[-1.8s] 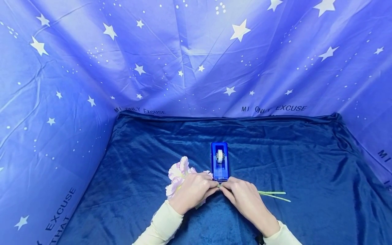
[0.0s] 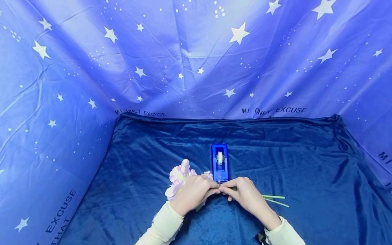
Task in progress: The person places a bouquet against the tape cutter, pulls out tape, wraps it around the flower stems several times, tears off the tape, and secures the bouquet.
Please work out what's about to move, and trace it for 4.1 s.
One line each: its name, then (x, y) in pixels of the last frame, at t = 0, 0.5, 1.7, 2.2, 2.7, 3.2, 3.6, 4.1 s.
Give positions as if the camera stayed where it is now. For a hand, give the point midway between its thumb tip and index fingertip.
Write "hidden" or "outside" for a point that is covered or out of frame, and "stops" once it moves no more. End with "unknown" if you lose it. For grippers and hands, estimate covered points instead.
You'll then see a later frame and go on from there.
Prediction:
right hand: (224, 191) (225, 194) (224, 197) (227, 198) (227, 197) (228, 198) (228, 198) (225, 195)

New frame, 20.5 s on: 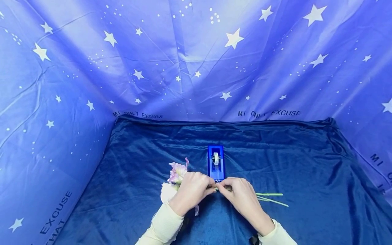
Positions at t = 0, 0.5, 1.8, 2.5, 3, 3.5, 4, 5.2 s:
bouquet of pink and white flowers: (209, 186) (209, 186) (208, 183) (209, 181) (210, 180) (210, 178) stops
left hand: (220, 190) (220, 190) (220, 188) (220, 187) (220, 184) (219, 183) (220, 181) (219, 178)
right hand: (224, 189) (223, 189) (221, 186) (222, 183) (223, 182) (224, 180) stops

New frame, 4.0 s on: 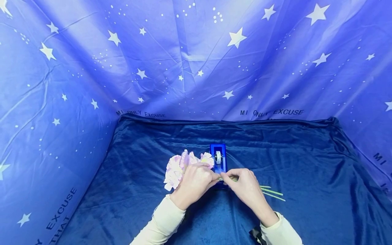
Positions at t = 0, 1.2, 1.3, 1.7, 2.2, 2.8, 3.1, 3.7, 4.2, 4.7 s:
bouquet of pink and white flowers: (213, 176) (213, 175) (213, 175) (213, 174) (213, 174) (213, 172) (215, 168) (216, 162) (217, 157) (220, 157)
left hand: (222, 180) (222, 176) (221, 176) (221, 176) (220, 175) (222, 175) (227, 173) (231, 178) (234, 186) (233, 187)
right hand: (227, 178) (229, 177) (228, 177) (228, 175) (226, 177) (226, 182) (227, 180) (227, 170) (225, 166) (227, 166)

